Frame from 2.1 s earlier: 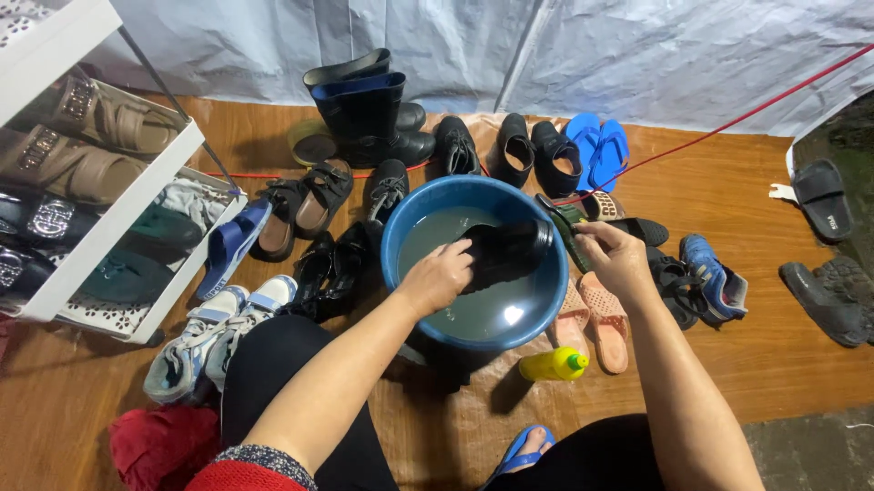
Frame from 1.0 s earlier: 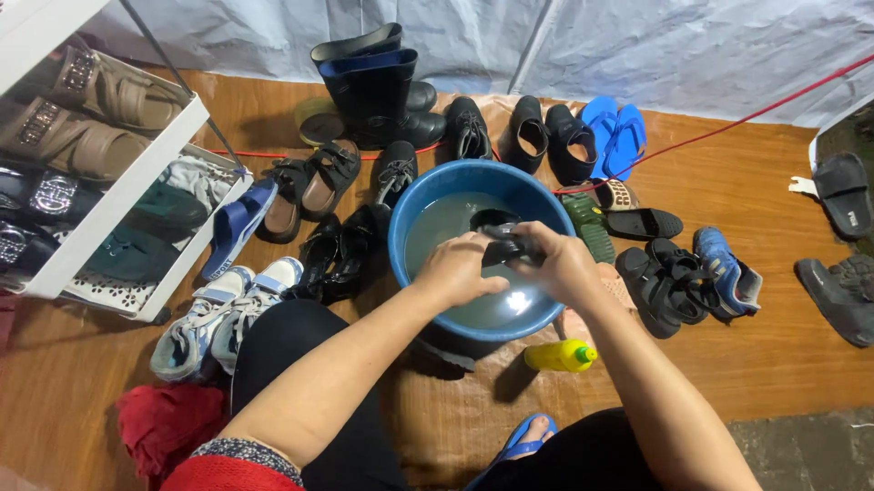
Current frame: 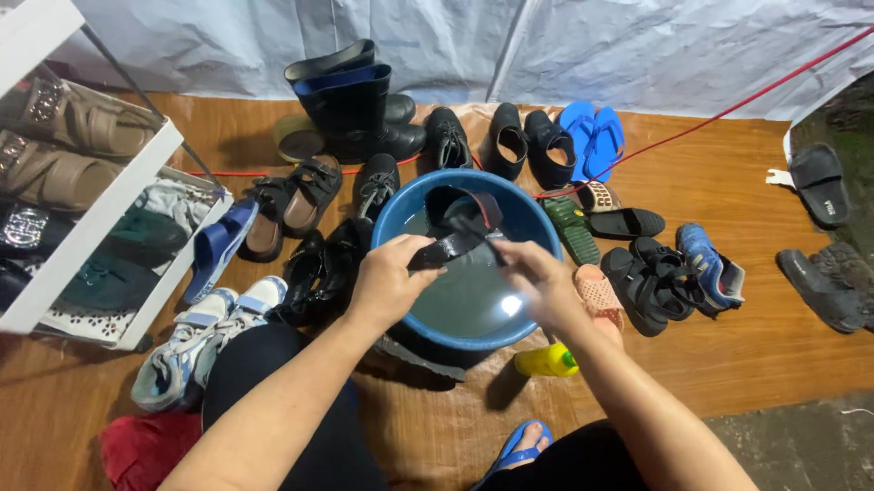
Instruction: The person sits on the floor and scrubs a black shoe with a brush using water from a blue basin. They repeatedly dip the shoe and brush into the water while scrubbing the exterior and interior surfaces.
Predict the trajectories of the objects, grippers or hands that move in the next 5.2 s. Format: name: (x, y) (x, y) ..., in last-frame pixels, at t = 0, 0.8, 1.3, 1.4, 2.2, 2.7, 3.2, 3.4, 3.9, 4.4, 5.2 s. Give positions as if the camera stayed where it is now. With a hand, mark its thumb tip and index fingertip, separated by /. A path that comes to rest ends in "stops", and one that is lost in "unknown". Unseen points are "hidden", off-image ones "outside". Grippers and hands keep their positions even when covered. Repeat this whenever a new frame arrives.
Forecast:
black slide sandal with red-trimmed strap: (456, 232) (433, 223) (419, 228) (420, 230) (424, 213) (430, 218) (430, 224) (429, 220) (422, 218) (423, 222) (446, 273)
small black toothbrush: (485, 241) (508, 256) (474, 271) (490, 259) (444, 242) (481, 248) (484, 248) (478, 246) (438, 248) (445, 255) (486, 250)
left hand: (441, 269)/(438, 243) (413, 252)/(410, 232) (392, 254)/(401, 232) (392, 254)/(403, 231) (400, 241)/(407, 218) (404, 244)/(406, 218) (405, 248)/(406, 222) (403, 246)/(405, 220) (400, 245)/(403, 219) (391, 248)/(403, 225) (419, 290)/(435, 282)
right hand: (497, 274)/(490, 243) (525, 279)/(519, 271) (478, 299)/(472, 277) (491, 289)/(491, 268) (453, 277)/(456, 253) (479, 279)/(484, 260) (482, 281)/(487, 262) (477, 276)/(482, 259) (442, 280)/(445, 259) (451, 281)/(452, 259) (471, 273)/(501, 256)

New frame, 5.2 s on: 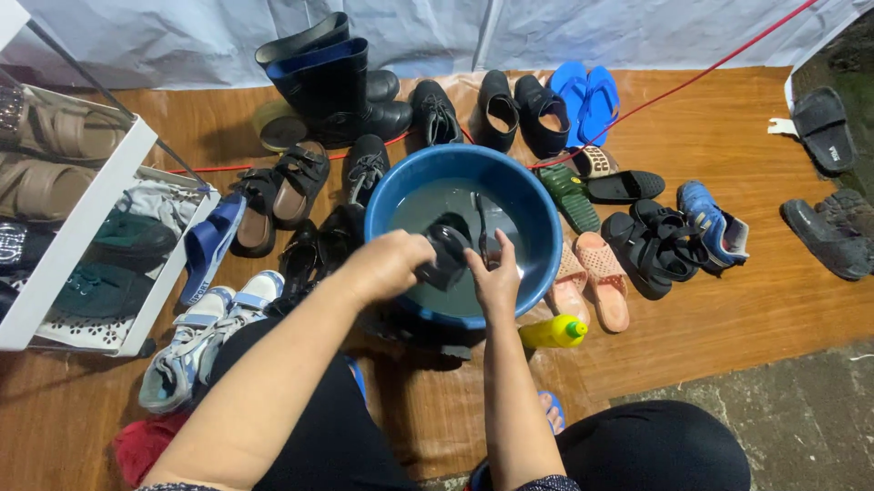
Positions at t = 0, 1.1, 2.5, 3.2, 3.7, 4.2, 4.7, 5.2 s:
black slide sandal with red-trimmed strap: (442, 254) (442, 235) (427, 237) (405, 236) (425, 226) (424, 227) (428, 225) (405, 223)
small black toothbrush: (482, 226) (502, 212) (472, 248) (493, 234) (454, 246) (449, 253) (466, 243) (466, 239)
left hand: (415, 274)/(431, 265) (455, 258)/(452, 260) (425, 186)/(421, 194) (432, 207)/(434, 213) (412, 176)/(418, 186) (402, 162)/(443, 171) (407, 172)/(461, 178) (446, 193)/(463, 197)
right hand: (469, 251)/(498, 231) (473, 260)/(513, 226) (472, 270)/(477, 251) (496, 258)/(501, 242) (463, 272)/(462, 251) (453, 273)/(453, 252) (473, 269)/(471, 245) (469, 265)/(470, 243)

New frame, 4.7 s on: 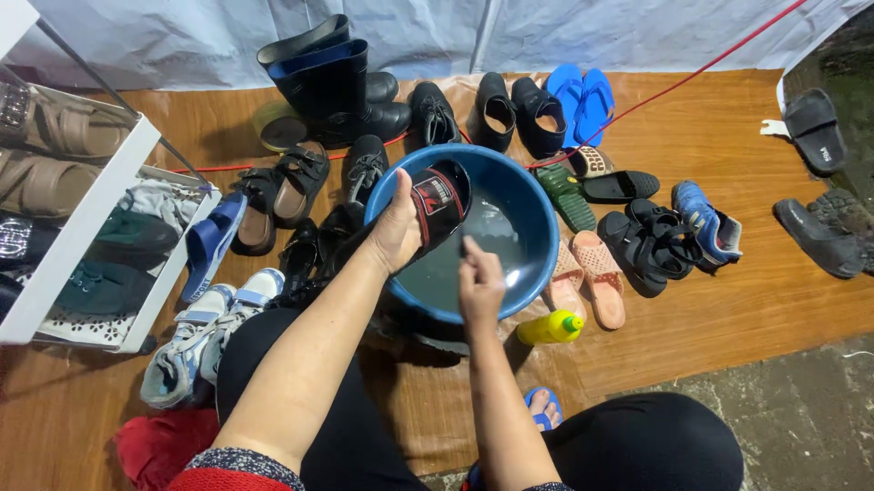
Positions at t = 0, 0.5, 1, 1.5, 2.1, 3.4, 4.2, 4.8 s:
black slide sandal with red-trimmed strap: (423, 218) (401, 216) (398, 199) (402, 192) (411, 205) (403, 224) (423, 219) (417, 221)
small black toothbrush: (462, 237) (461, 234) (471, 228) (470, 225) (479, 226) (462, 238) (442, 237) (465, 230)
left hand: (403, 166)/(456, 173) (440, 185)/(458, 191) (463, 254)/(448, 241) (447, 227)/(433, 238) (447, 243)/(439, 248) (459, 233)/(450, 235) (405, 166)/(451, 177) (385, 161)/(437, 169)
right hand: (468, 263)/(466, 239) (464, 259)/(465, 237) (475, 254)/(478, 235) (474, 255)/(478, 232) (483, 254)/(485, 231) (464, 255)/(466, 233) (453, 261)/(450, 241) (470, 259)/(469, 236)

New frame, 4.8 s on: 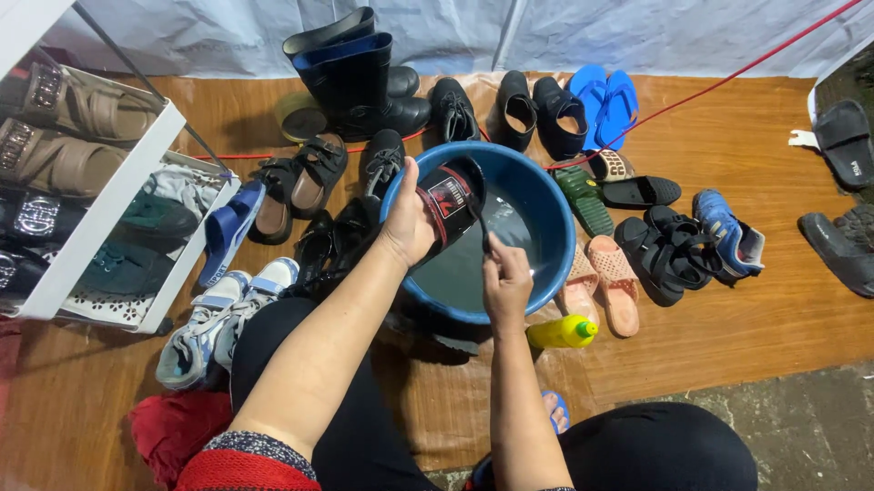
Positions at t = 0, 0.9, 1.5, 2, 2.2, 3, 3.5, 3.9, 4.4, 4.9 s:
black slide sandal with red-trimmed strap: (437, 218) (432, 203) (434, 220) (429, 209) (427, 205) (429, 203) (432, 204) (443, 204) (416, 210) (414, 203)
small black toothbrush: (483, 229) (459, 239) (479, 229) (469, 236) (459, 240) (474, 233) (456, 242) (452, 240) (492, 230) (500, 249)
left hand: (409, 156)/(459, 166) (393, 144)/(446, 155) (395, 143)/(446, 161) (393, 141)/(438, 156) (391, 142)/(436, 154) (394, 141)/(432, 150) (404, 142)/(444, 151) (427, 157)/(459, 162) (435, 166)/(458, 176) (414, 155)/(446, 167)
right hand: (487, 258)/(488, 235) (468, 264)/(470, 243) (484, 260)/(489, 239) (477, 264)/(480, 243) (471, 266)/(471, 246) (480, 264)/(484, 243) (464, 266)/(464, 245) (460, 265)/(461, 244) (495, 258)/(500, 240) (507, 261)/(506, 259)

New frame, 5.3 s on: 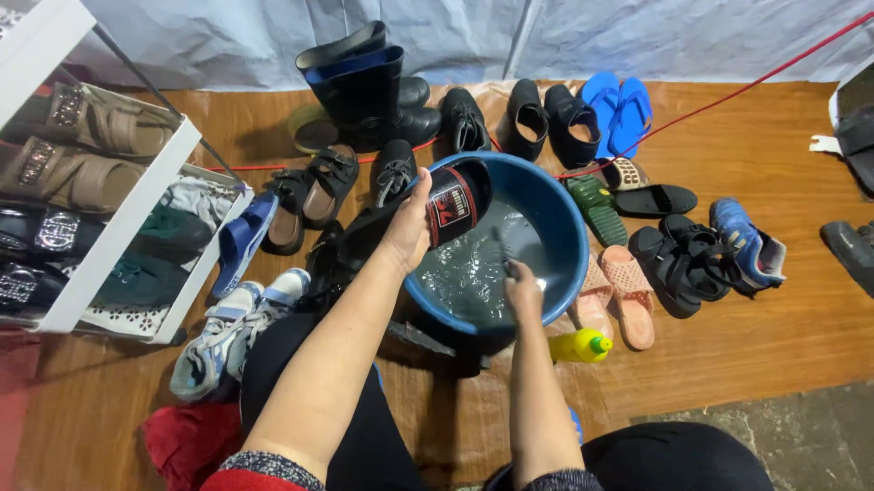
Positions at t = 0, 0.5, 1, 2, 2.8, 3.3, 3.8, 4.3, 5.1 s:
black slide sandal with red-trimmed strap: (426, 214) (437, 220) (424, 198) (456, 203) (467, 184) (436, 190) (404, 181) (414, 187) (430, 214)
small black toothbrush: (501, 251) (495, 235) (494, 228) hidden (567, 225) (498, 211) (499, 211) (495, 208) (472, 238)
left hand: (425, 163)/(457, 177) (441, 171)/(475, 186) (484, 245)/(466, 241) (492, 241)/(484, 245) (507, 238)/(508, 230) (488, 228)/(482, 226) (457, 214)/(446, 220) (464, 216)/(450, 221) (456, 224)/(459, 201)
right hand: (509, 279)/(509, 262) (501, 263)/(503, 240) (506, 262)/(503, 241) (542, 257)/(547, 236) (566, 241)/(578, 217) (498, 232)/(506, 207) (508, 243)/(507, 215) (508, 248)/(507, 224) (477, 260)/(472, 234)

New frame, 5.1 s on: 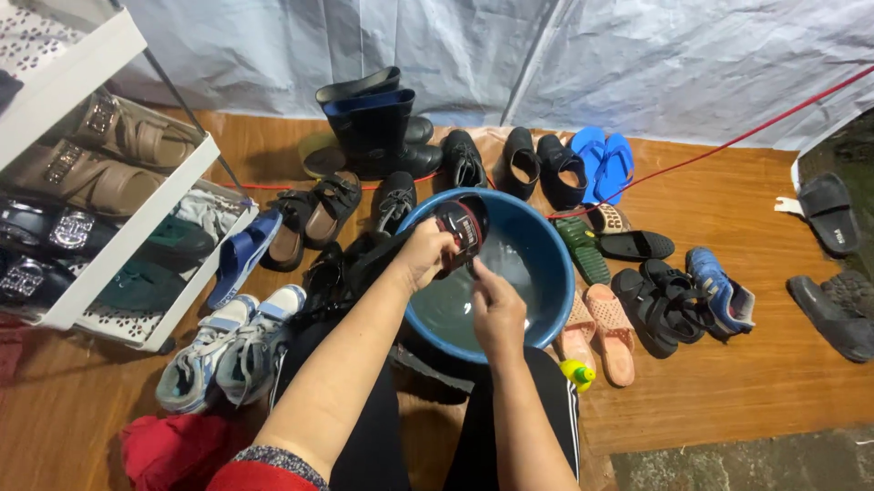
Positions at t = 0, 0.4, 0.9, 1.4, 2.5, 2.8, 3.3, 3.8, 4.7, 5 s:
black slide sandal with red-trimmed strap: (434, 241) (427, 242) (431, 247) (437, 232) (437, 242) (432, 236) (434, 239) (439, 240) (414, 236) (416, 226)
small black toothbrush: (472, 266) (478, 262) (480, 255) (465, 263) (471, 261) (457, 271) (468, 264) (461, 279) (479, 251) (485, 241)
left hand: (458, 252)/(461, 232) (456, 248)/(460, 230) (460, 203)/(460, 206) (464, 208)/(461, 200) (426, 182)/(468, 194) (417, 179)/(456, 192) (405, 173)/(457, 191) (414, 177)/(467, 194) (475, 240)/(475, 224) (486, 279)/(463, 253)
right hand: (476, 287)/(473, 263) (484, 286)/(483, 260) (486, 285)/(486, 262) (467, 291)/(470, 265) (475, 292)/(478, 269) (458, 295)/(462, 275) (465, 293)/(473, 271) (452, 299)/(462, 277) (470, 292)/(478, 263) (478, 286)/(485, 259)

